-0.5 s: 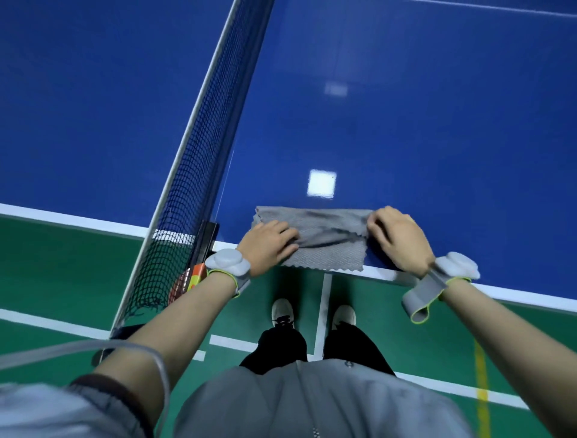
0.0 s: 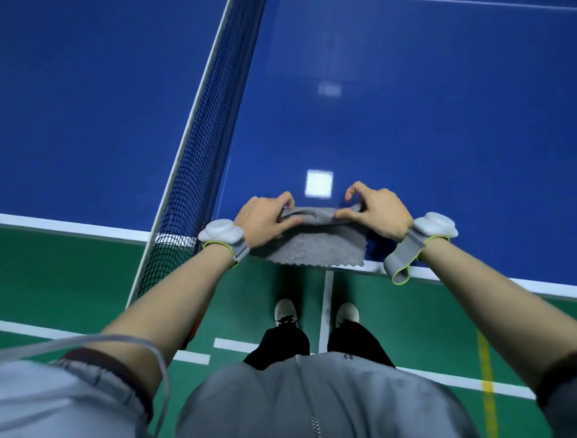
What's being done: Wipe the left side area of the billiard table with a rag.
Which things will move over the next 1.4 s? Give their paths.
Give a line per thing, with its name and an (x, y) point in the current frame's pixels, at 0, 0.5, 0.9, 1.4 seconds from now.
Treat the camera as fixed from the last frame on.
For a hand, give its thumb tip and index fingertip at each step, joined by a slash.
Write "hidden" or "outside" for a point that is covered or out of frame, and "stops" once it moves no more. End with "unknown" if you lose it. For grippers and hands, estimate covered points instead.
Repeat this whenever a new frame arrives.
left hand: (302, 215)/(287, 207) (238, 257)/(251, 255) (289, 246)/(282, 235) (295, 243)/(283, 206)
right hand: (335, 209)/(350, 203) (346, 266)/(353, 264) (313, 239)/(314, 234) (312, 242)/(311, 211)

